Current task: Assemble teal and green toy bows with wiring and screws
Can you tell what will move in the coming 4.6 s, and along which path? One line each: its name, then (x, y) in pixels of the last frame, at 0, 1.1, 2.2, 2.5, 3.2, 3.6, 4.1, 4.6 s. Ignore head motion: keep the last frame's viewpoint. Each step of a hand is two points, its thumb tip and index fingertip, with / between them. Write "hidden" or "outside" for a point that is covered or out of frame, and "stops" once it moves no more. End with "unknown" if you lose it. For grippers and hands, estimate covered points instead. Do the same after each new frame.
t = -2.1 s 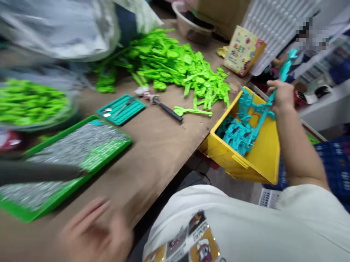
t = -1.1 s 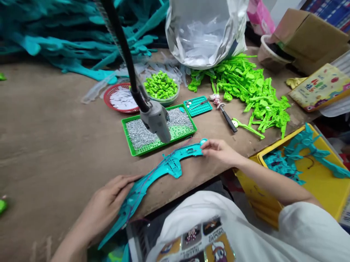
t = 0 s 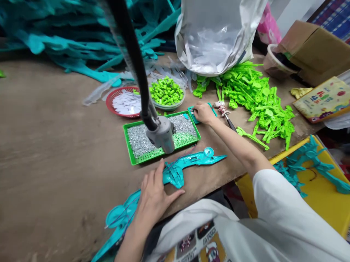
silver button battery: (194, 111) (197, 157) (193, 159) hidden hidden hidden hidden hidden
silver button battery: (194, 111) (194, 111) (194, 111) (194, 111) (195, 114) (195, 157) (194, 160) (192, 162)
left hand: (182, 187)/(163, 160) (184, 184)/(166, 159) (184, 183)/(168, 160) (182, 183)/(167, 162) (182, 186)/(167, 165) (183, 185)/(167, 164) (183, 185)/(168, 165) (180, 185)/(167, 167)
right hand: (195, 111)/(193, 111) (199, 156)/(194, 156) (194, 166)/(191, 159) (203, 130)/(197, 128) (197, 115)/(194, 115) (197, 159)/(193, 159) (194, 161)/(190, 162) (195, 164)/(189, 160)

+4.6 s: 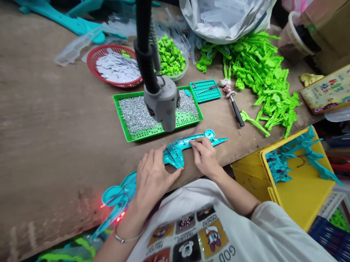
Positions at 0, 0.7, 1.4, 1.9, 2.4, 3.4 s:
teal toy bow half: (173, 154) (160, 156) (166, 154) (161, 156) (161, 157) (149, 163)
thin red wiring with LEDs: (174, 151) (197, 138) (197, 138) (193, 143) (172, 153) (118, 181)
left hand: (179, 164)/(166, 146) (197, 146)/(192, 134) (196, 141)/(199, 133) (194, 143)/(199, 132) (173, 164)/(171, 153) (82, 216)/(38, 223)
right hand: (196, 144)/(189, 140) (203, 141)/(199, 141) (202, 142)/(202, 134) (197, 143)/(200, 135) unknown

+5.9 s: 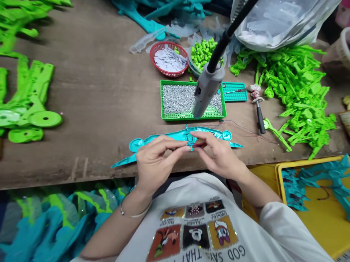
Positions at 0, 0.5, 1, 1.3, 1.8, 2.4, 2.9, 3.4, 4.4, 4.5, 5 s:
teal toy bow half: (187, 136) (188, 137) (189, 136) (188, 136) (189, 135) (193, 136) (193, 138) (193, 138) (193, 139) (194, 139) (190, 139)
thin red wiring with LEDs: (191, 144) (194, 138) (192, 137) (193, 137) (195, 136) (201, 138) (199, 139) (200, 139) (197, 139) (197, 140) (189, 141)
left hand: (187, 148)/(186, 146) (188, 147)/(179, 136) (178, 147)/(176, 144) (182, 151)/(181, 149) (182, 146)/(177, 142) (195, 136)/(194, 137) (193, 138)/(194, 140) (193, 137)/(193, 137) (188, 142)/(186, 144) (187, 141)/(186, 142) (177, 140)/(180, 140)
right hand: (198, 149)/(188, 136) (204, 139)/(202, 140) (210, 134)/(207, 135) (209, 134)/(206, 136) (205, 133)/(203, 134) (210, 136)/(207, 138) (209, 137)/(207, 139) (206, 138)/(203, 139) (202, 139)/(198, 139) (202, 139)/(197, 139) (199, 143)/(194, 140)

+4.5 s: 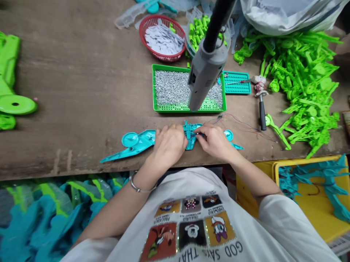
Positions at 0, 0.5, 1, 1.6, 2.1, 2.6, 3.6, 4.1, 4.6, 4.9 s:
thin red wiring with LEDs: (194, 135) (184, 137) (184, 135) (184, 135) (180, 137) (168, 132) (172, 136) (172, 131) (139, 136) (137, 133)
left hand: (182, 135)/(181, 136) (170, 134)/(174, 135) (172, 136)/(174, 133) (170, 135)/(172, 132) (166, 141)/(167, 138) (140, 137)/(134, 133) unknown
right hand: (198, 135)/(193, 134) (195, 139)/(190, 135) (197, 140)/(190, 136) (200, 139)/(193, 136) (197, 133)/(192, 124) (207, 128)/(198, 124) (208, 133)/(200, 126) (209, 138)/(204, 128) (129, 146)/(128, 135) (137, 136)/(135, 136)

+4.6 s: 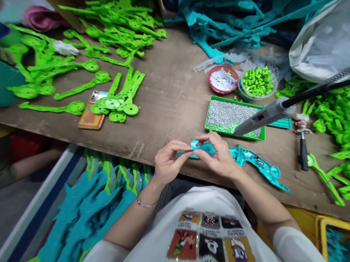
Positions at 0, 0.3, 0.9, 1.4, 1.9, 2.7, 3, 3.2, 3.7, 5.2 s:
teal toy bow half: (238, 155) (237, 153) (234, 150) (237, 151) (245, 155) (244, 154) (244, 154) (245, 155) (245, 155) (242, 155)
green bow limb with round disc: (57, 108) (57, 108) (53, 108) (148, 105) (184, 141) (189, 148) (188, 146) (188, 146) (189, 145) (183, 137)
thin red wiring with LEDs: (200, 146) (198, 142) (210, 143) (212, 142) (218, 145) (219, 148) (218, 147) (218, 148) (217, 147) (195, 143)
left hand: (190, 153)/(189, 150) (196, 149)/(195, 141) (85, 88)/(82, 86) (144, 107)/(150, 104) (175, 136)/(184, 139) (181, 140)/(190, 147) (181, 138)/(187, 145) (182, 138)/(188, 145) (185, 138)/(189, 145) (189, 148)/(189, 149)
right hand: (194, 152)/(194, 143) (198, 145)/(195, 145) (209, 147)/(206, 144) (212, 143)/(207, 140) (217, 146)/(214, 144) (217, 147)/(214, 146) (217, 147)/(214, 146) (217, 147)/(213, 146) (217, 147)/(214, 146) (195, 150)/(193, 141)

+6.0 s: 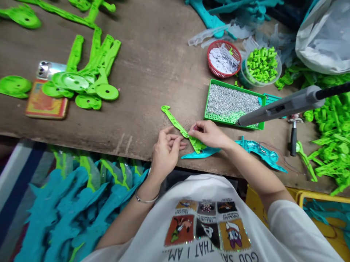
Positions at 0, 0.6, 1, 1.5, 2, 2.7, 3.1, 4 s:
thin red wiring with LEDs: (189, 134) (187, 133) (189, 133) (190, 133) (189, 137) (191, 140) (193, 139) (194, 138)
left hand: (181, 138)/(175, 128) (181, 135)/(174, 126) (189, 135)/(181, 128) (191, 134)/(181, 129) (190, 137)/(183, 128) (193, 139)/(184, 129) (193, 137)/(184, 129) (187, 138)/(174, 123)
right hand: (189, 133)/(191, 135) (188, 132)/(188, 134) (190, 133)/(188, 133) (194, 134)/(190, 133) (193, 139)/(186, 137) (197, 145)/(192, 143) (203, 143)/(196, 143) (206, 143)/(199, 142)

